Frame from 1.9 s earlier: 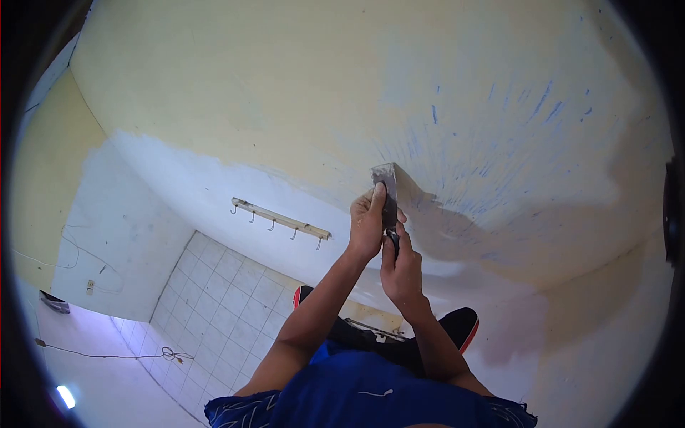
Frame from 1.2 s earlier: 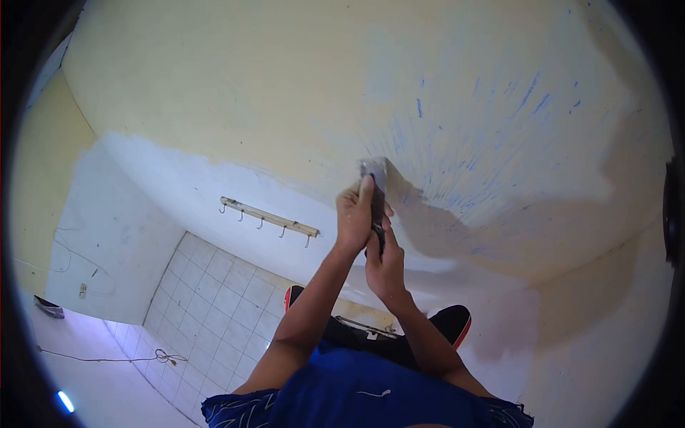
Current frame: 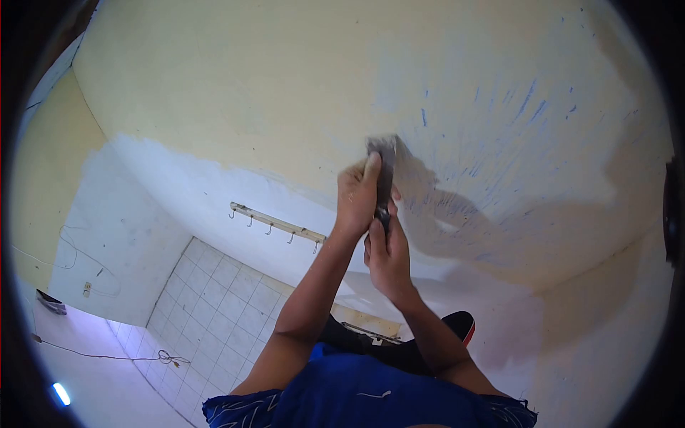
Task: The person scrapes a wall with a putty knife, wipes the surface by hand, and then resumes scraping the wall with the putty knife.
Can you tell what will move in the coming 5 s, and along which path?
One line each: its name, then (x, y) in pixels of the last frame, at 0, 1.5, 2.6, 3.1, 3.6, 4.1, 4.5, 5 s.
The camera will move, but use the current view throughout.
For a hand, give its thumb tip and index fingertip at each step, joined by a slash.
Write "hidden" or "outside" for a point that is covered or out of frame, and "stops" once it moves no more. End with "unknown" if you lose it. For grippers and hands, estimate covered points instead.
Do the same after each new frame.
metal putty knife with black handle: (384, 187) (375, 172) (360, 174) (358, 172) (359, 180) (359, 182) (352, 172) (356, 178)
left hand: (375, 154)/(387, 179) (366, 136)/(380, 163) (351, 142)/(362, 168) (349, 141)/(360, 166) (348, 149)/(362, 174) (348, 150)/(362, 179) (340, 140)/(356, 168) (342, 149)/(359, 174)
right hand: (371, 224)/(369, 219) (369, 202)/(375, 179) (346, 210)/(353, 195) (351, 208)/(359, 191) (354, 216)/(364, 192) (355, 215)/(360, 202) (344, 210)/(349, 200) (354, 212)/(359, 189)

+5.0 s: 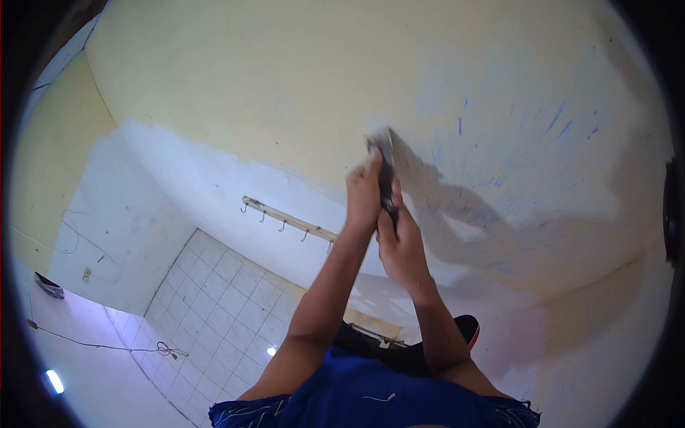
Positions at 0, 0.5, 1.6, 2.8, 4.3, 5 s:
metal putty knife with black handle: (386, 181) (383, 184) (375, 190) (357, 183) (378, 205) (417, 222)
left hand: (376, 151)/(391, 177) (373, 154)/(387, 179) (365, 163)/(378, 187) (349, 154)/(363, 176) (369, 176)/(381, 199) (407, 195)/(421, 209)
right hand: (383, 214)/(387, 192) (380, 216)/(389, 191) (372, 220)/(384, 200) (357, 211)/(364, 201) (373, 234)/(379, 220) (418, 252)/(407, 255)

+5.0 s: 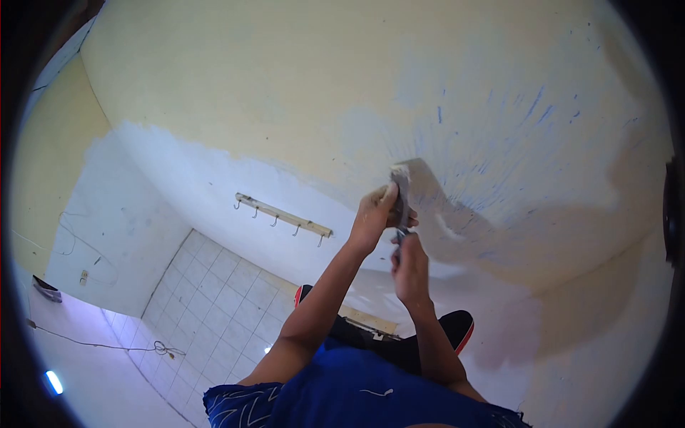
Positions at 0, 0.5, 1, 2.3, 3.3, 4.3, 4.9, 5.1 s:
metal putty knife with black handle: (402, 210) (414, 272) (429, 281) (397, 174) (392, 190) (390, 197) (376, 185) (384, 198)
left hand: (391, 183)/(406, 198) (412, 250)/(416, 253) (376, 290)/(373, 278) (385, 149)/(397, 165) (381, 163)/(392, 177) (382, 172)/(392, 187) (365, 158)/(376, 173) (374, 168)/(384, 184)
right hand: (404, 240)/(394, 244) (417, 296)/(425, 294) (435, 302)/(437, 301) (394, 207)/(392, 196) (391, 216)/(394, 200) (386, 224)/(390, 216) (377, 210)/(381, 197) (381, 224)/(380, 220)

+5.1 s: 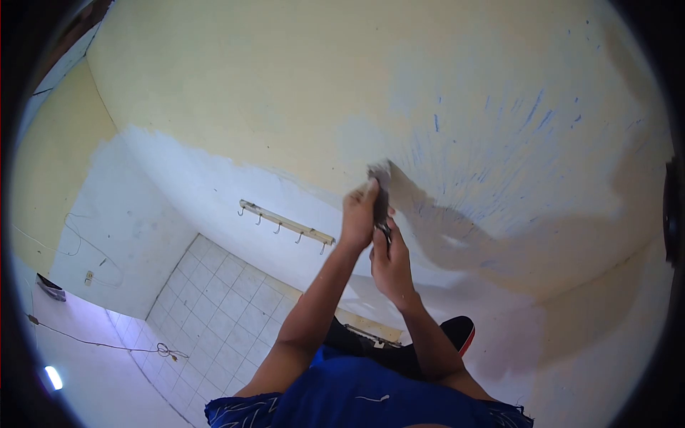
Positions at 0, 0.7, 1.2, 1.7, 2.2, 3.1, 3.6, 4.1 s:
metal putty knife with black handle: (381, 208) (402, 179) (414, 167) (408, 152) (397, 157) (386, 148) (388, 141) (390, 135)
left hand: (371, 178)/(381, 194) (395, 146)/(407, 167) (405, 130)/(418, 152) (397, 119)/(413, 141) (384, 120)/(399, 141) (373, 113)/(389, 132) (375, 102)/(393, 124) (376, 96)/(396, 120)
right hand: (377, 233)/(377, 229) (395, 204)/(387, 200) (407, 194)/(400, 183) (407, 183)/(398, 175) (394, 188)/(393, 168) (383, 176)/(374, 180) (383, 170)/(374, 170) (385, 162)/(379, 180)

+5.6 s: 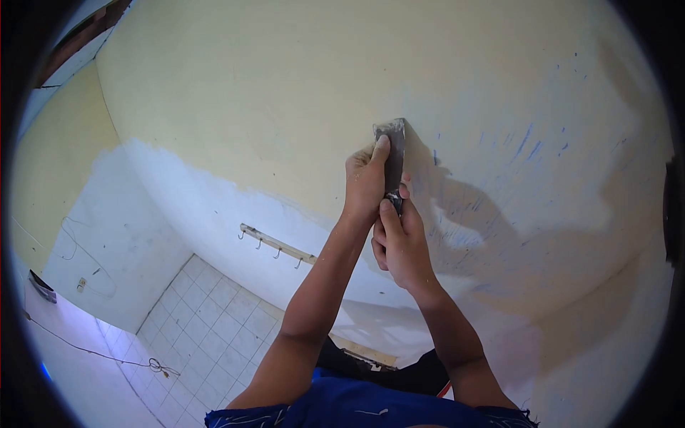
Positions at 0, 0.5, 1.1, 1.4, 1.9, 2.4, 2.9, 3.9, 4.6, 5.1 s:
metal putty knife with black handle: (393, 175) (390, 177) (384, 154) (388, 180) (384, 187) (380, 184) (368, 188) (429, 315) (408, 323) (404, 328)
left hand: (386, 136)/(396, 157) (380, 139)/(394, 160) (370, 118)/(386, 140) (377, 142)/(392, 165) (373, 147)/(387, 169) (370, 147)/(385, 167) (363, 150)/(374, 169) (403, 309)/(400, 309) (413, 314)/(417, 324) (411, 319)/(416, 328)
right hand: (385, 197)/(378, 203) (381, 201)/(374, 194) (382, 177)/(373, 179) (382, 202)/(373, 200) (376, 207)/(371, 216) (374, 204)/(369, 212) (359, 210)/(355, 199) (424, 333)/(428, 336) (407, 349)/(414, 340) (396, 354)/(400, 353)

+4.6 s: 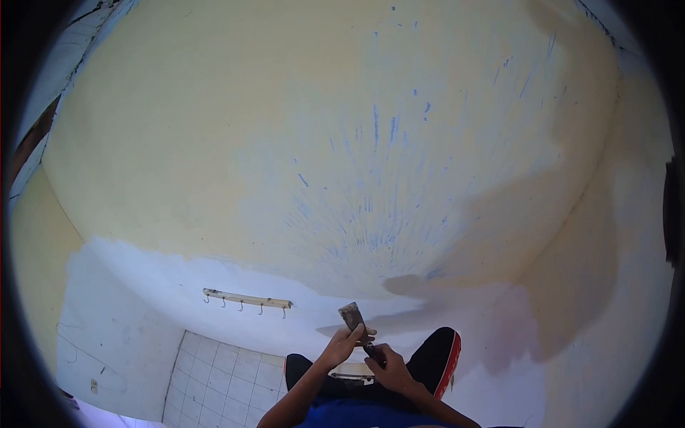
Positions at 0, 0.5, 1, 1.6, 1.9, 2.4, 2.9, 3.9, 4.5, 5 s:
metal putty knife with black handle: (362, 334) (359, 339) (361, 327) (402, 250) (436, 217) (462, 186) (466, 138) (483, 111) (483, 136) (494, 121)
left hand: (362, 324)/(374, 332) (359, 329)/(372, 336) (362, 322)/(376, 328) (408, 251)/(414, 242) (444, 221)/(450, 214) (460, 162)/(467, 181) (461, 107)/(471, 137) (478, 82)/(489, 112) (479, 107)/(487, 138) (488, 88)/(495, 118)
right hand: (368, 358)/(375, 348) (361, 366)/(367, 363) (361, 357)/(364, 351) (410, 276)/(397, 271) (430, 260)/(438, 247) (457, 214)/(444, 220) (462, 164)/(448, 175) (478, 141)/(465, 147) (483, 159)/(467, 173) (493, 144)/(480, 158)

